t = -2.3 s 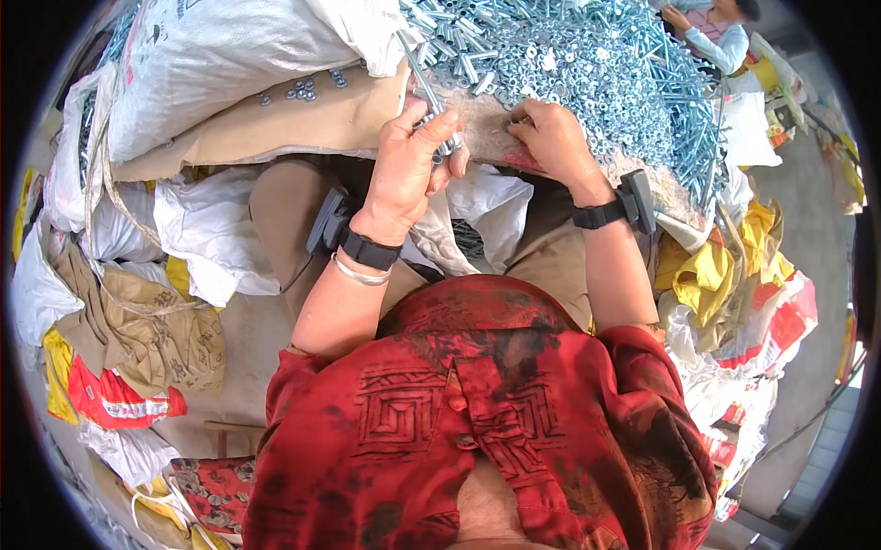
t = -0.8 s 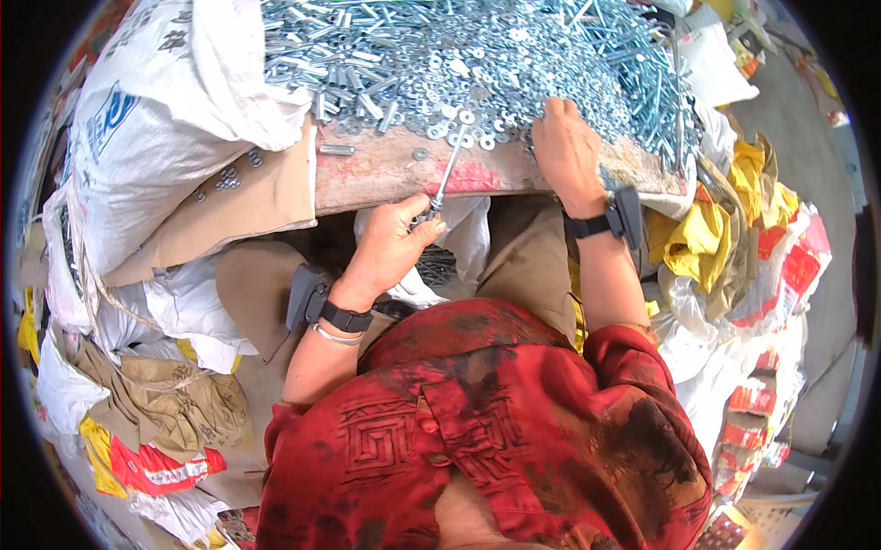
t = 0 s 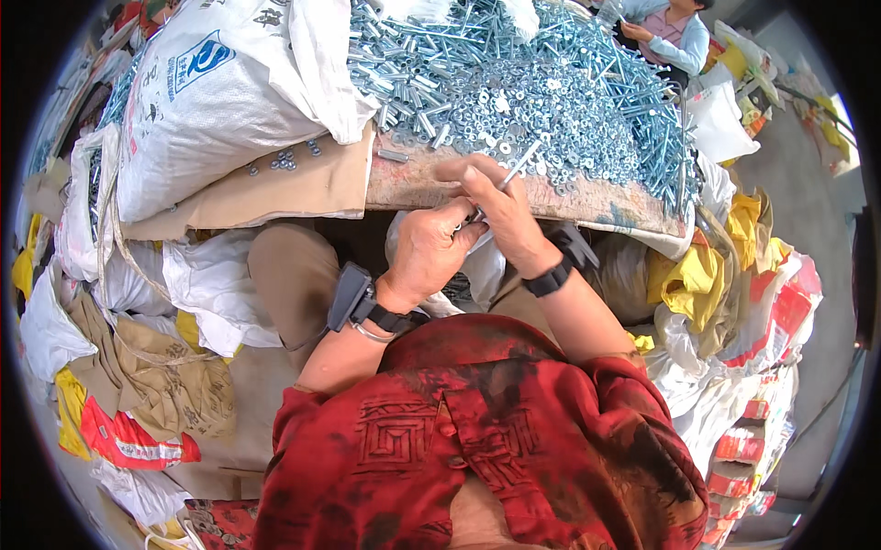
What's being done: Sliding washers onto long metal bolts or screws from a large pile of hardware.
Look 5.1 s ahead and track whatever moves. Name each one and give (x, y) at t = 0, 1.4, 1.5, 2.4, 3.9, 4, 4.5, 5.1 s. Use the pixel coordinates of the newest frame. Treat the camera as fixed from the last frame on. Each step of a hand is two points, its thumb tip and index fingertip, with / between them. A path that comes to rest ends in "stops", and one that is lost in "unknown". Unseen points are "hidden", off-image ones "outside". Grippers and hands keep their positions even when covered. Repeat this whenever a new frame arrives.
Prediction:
long metal bolt: hidden hidden hidden hidden (489, 199) (495, 198) (505, 200) (425, 179)
handful of metal sleeves: (460, 225) hidden hidden (424, 208) (413, 208) (419, 210) (429, 216) (431, 226)
left hand: (479, 227)/(480, 205) (473, 227)/(463, 221) (482, 231)/(474, 221) (437, 192)/(452, 193) (405, 173)/(421, 177) (411, 176)/(427, 180) (423, 180)/(436, 198) (441, 193)/(448, 213)
right hand: (456, 181)/(445, 175) (487, 180)/(494, 197) (489, 189)/(493, 205) (456, 67)/(464, 69) (557, 195)/(543, 192) (564, 192)/(549, 190) (565, 194)/(554, 186) (469, 192)/(476, 196)

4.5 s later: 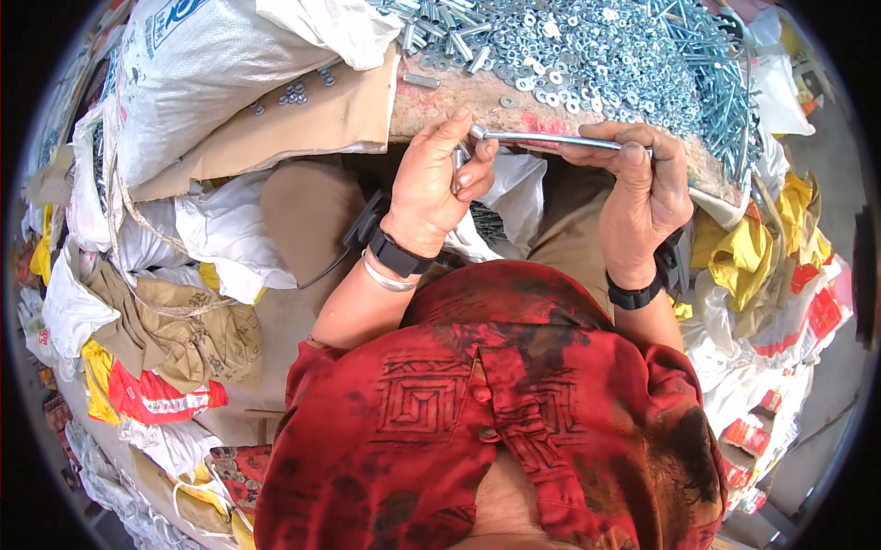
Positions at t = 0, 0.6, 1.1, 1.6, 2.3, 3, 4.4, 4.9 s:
long metal bolt: (557, 139) (458, 108) (442, 93) (505, 111) (533, 119) (504, 115) (537, 141) (532, 124)
handful of metal sleeves: (464, 151) (466, 164) (463, 156) (476, 160) (490, 165) (479, 157) hidden hidden
flat metal washer: hidden hidden hidden (532, 79) (517, 142) (493, 143) (503, 159) (501, 149)
left hand: (456, 110)/(473, 131) (479, 125)/(487, 149) (478, 115)/(482, 134) (491, 157)/(476, 159) (504, 174)/(491, 167) (497, 163)/(483, 165) (495, 172)/(484, 160) (504, 162)/(504, 148)
right hand: (634, 142)/(619, 130) (512, 125)/(520, 130) (530, 86)/(536, 85) (545, 92)/(551, 98) (589, 70)/(572, 71) (596, 65)/(596, 57) (582, 109)/(588, 110) (498, 132)/(489, 123)

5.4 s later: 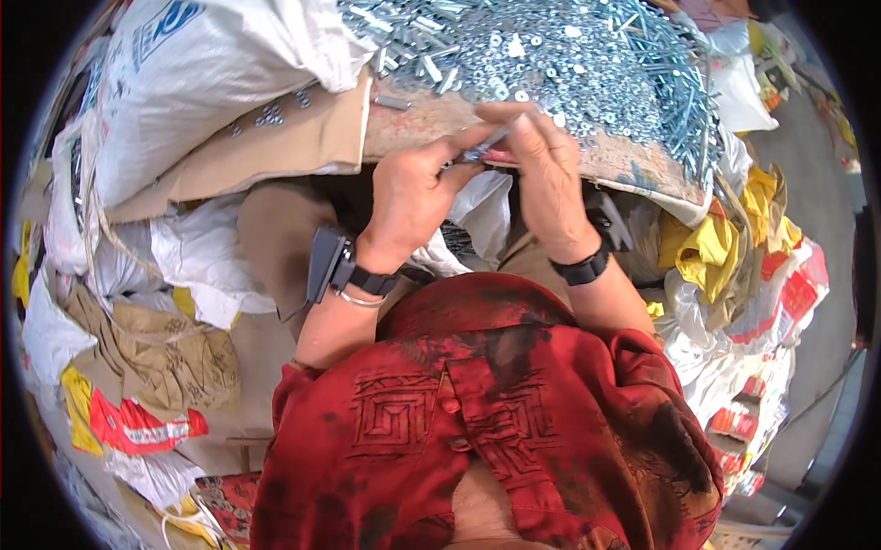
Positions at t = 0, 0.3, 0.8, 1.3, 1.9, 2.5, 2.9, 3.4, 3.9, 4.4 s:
long metal bolt: (486, 143) (511, 132) (547, 179) hidden hidden hidden hidden hidden hidden hidden
long metal bolt: hidden hidden hidden hidden hidden hidden hidden (520, 119) (531, 174) (469, 146)
handful of metal sleeves: hidden hidden (472, 196) (445, 163) (414, 126) (402, 128) (400, 121) (417, 128) (448, 156) (412, 147)
left hand: (485, 168)/(479, 153) (482, 174)/(468, 165) (498, 213)/(484, 203) (394, 105)/(389, 98) (426, 109)/(433, 105) (397, 98)/(408, 103) (390, 99)/(411, 95) (419, 115)/(434, 103) (471, 171)/(479, 156) (432, 126)/(449, 132)
right hand: (517, 117)/(484, 114) (508, 109)/(502, 125) (520, 178)/(529, 193) (458, 101)/(482, 82) (445, 79)/(458, 56) (465, 59)/(457, 48) (504, 1)/outside (512, 132)/(513, 120) (575, 192)/(569, 185) (493, 164)/(499, 134)

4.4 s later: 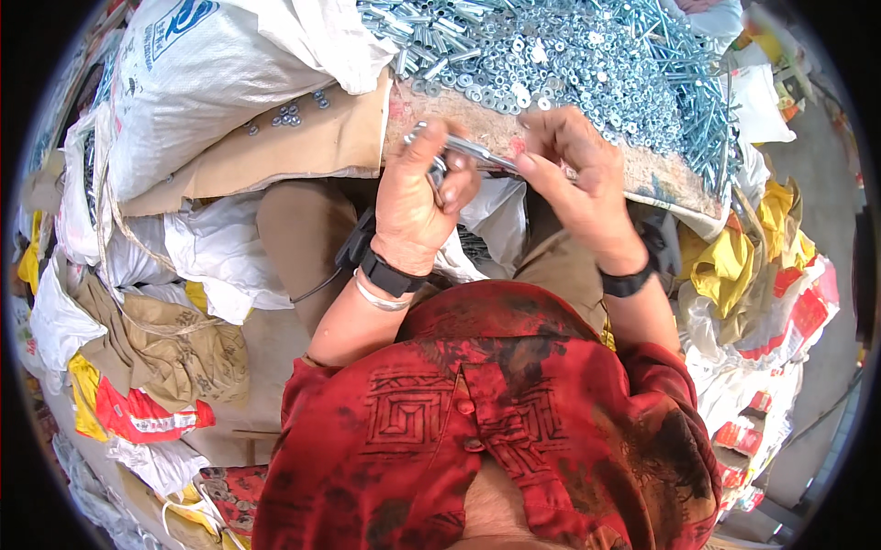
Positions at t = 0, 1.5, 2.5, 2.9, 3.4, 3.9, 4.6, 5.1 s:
long metal bolt: (489, 157) (379, 84) (520, 146) (470, 110) (522, 148) (538, 159) (513, 150) (502, 105)
handful of metal sleeves: (431, 155) (396, 140) (471, 178) (446, 160) (471, 185) (481, 195) (491, 172) (471, 154)
flat metal washer: hidden hidden (526, 140) (461, 146) (492, 175) (507, 186) (494, 158) (484, 138)
left hand: (452, 135)/(469, 141) (414, 113)/(417, 126) (496, 179)/(480, 175) (481, 163)/(469, 169) (493, 195)/(481, 186) (508, 208)/(491, 210) (512, 177)/(507, 157) (488, 156)/(469, 152)
right hand: (512, 175)/(519, 145) (484, 104)/(477, 95) (569, 89)/(548, 85) (547, 54)/(552, 50) (562, 99)/(560, 113) (571, 102)/(558, 111) (557, 111)/(568, 90) (478, 130)/(465, 119)

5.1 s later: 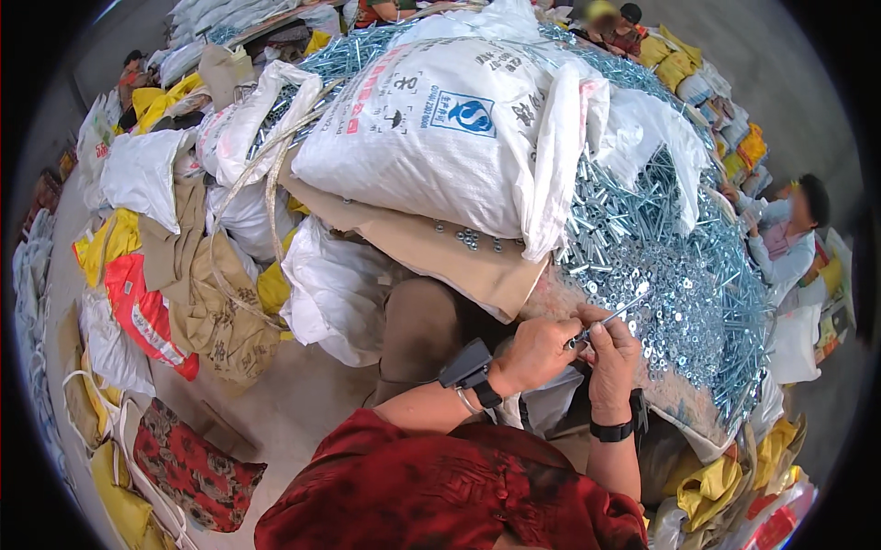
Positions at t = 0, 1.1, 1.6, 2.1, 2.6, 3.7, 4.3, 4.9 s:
long metal bolt: (610, 318) (616, 335) (568, 266) (613, 328) (567, 312) (626, 404) hidden hidden
handful of metal sleeves: (573, 341) (571, 347) (538, 300) (566, 348) (552, 323) (572, 397) (562, 334) (553, 329)
flat metal washer: (586, 334) (591, 346) (555, 287) (589, 344) hidden hidden hidden hidden
left hand: (582, 348)/(572, 339) (587, 361)/(585, 349) (568, 312)/(560, 301) (586, 363)/(587, 353) (574, 334)/(570, 323) (586, 405)/(589, 393) (582, 342)/(583, 341) (572, 323)/(580, 329)
right hand: (589, 328)/(583, 316) (599, 343)/(593, 336) (605, 353)/(594, 325) (604, 341)/(600, 345) (594, 354)/(582, 324) (608, 394)/(607, 406) (650, 244)/(646, 248) (636, 236)/(636, 238)

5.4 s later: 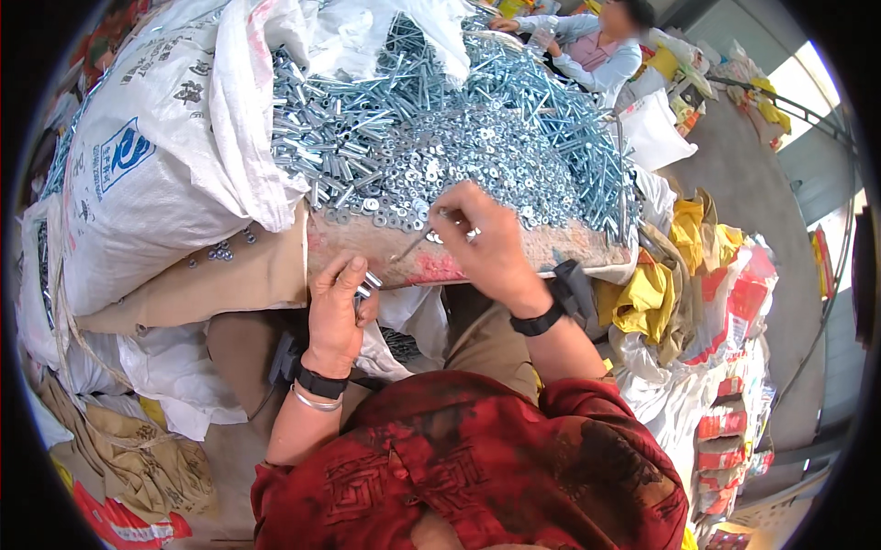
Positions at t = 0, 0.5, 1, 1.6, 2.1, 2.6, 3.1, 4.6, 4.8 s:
long metal bolt: (418, 241) (451, 253) (448, 242) (369, 276) (350, 234) (331, 237) (420, 255) (449, 272) (446, 266)
handful of metal sleeves: (365, 285) (357, 277) (371, 279) (362, 297) (371, 294) (357, 286) hidden (404, 304) (399, 303)
flat metal washer: hidden hidden hidden hidden hidden hidden (455, 221) (421, 292) (418, 290)
left hand: (354, 258)/(370, 268) (339, 248)/(362, 257) (404, 280)/(399, 257) (361, 261)/(376, 265) (388, 269)/(388, 274) (373, 264)/(374, 269) (399, 296)/(384, 293) (418, 311)/(404, 307) (416, 303)/(402, 297)
right hand: (441, 213)/(445, 203) (534, 231)/(511, 225) (529, 221)/(508, 213) (426, 301)/(433, 315) (401, 205)/(405, 203) (390, 222)/(397, 211) (460, 218)/(453, 219) (484, 253)/(476, 245) (480, 238)/(477, 235)

